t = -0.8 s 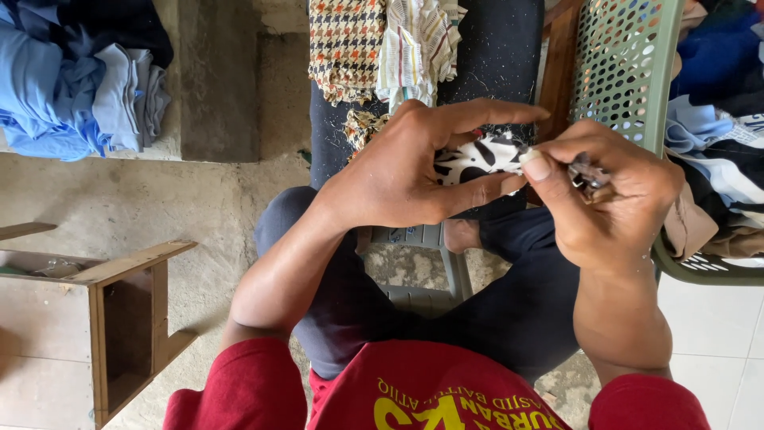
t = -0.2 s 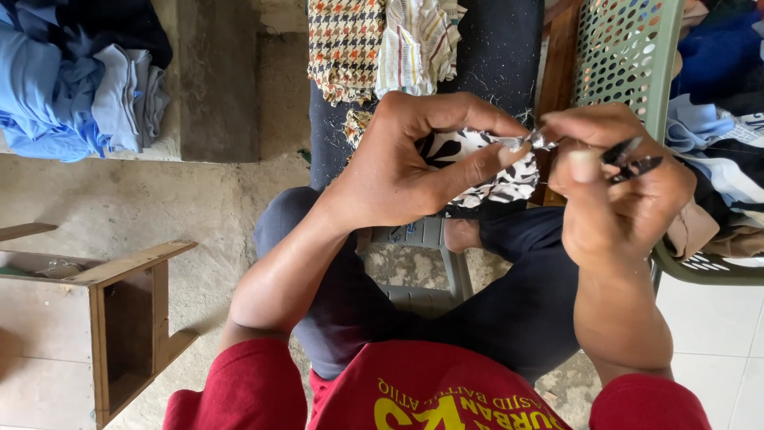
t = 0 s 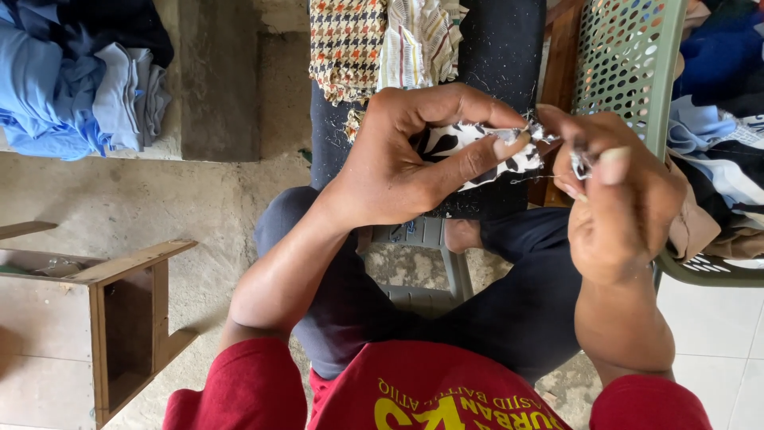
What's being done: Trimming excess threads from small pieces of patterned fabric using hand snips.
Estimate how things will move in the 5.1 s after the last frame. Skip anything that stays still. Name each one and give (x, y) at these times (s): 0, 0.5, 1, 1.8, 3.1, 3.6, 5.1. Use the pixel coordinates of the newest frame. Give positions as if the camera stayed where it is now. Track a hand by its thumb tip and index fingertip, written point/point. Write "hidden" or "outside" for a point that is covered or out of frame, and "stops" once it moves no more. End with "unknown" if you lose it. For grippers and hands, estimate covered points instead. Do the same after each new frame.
black metal thread snips: (581, 162) (557, 138) (558, 138) (555, 137) (550, 147) (548, 148) (613, 179)
left hand: (513, 145)/(524, 126) (519, 146)/(527, 128) (525, 155)/(537, 129) (515, 151)/(533, 126) (522, 153)/(534, 132) (512, 151)/(538, 138) (514, 156)/(538, 131)
right hand: (596, 158)/(557, 145) (562, 149)/(545, 143) (570, 148)/(549, 137) (569, 145)/(550, 133) (571, 148)/(546, 140) (565, 149)/(548, 137) (520, 167)/(543, 148)

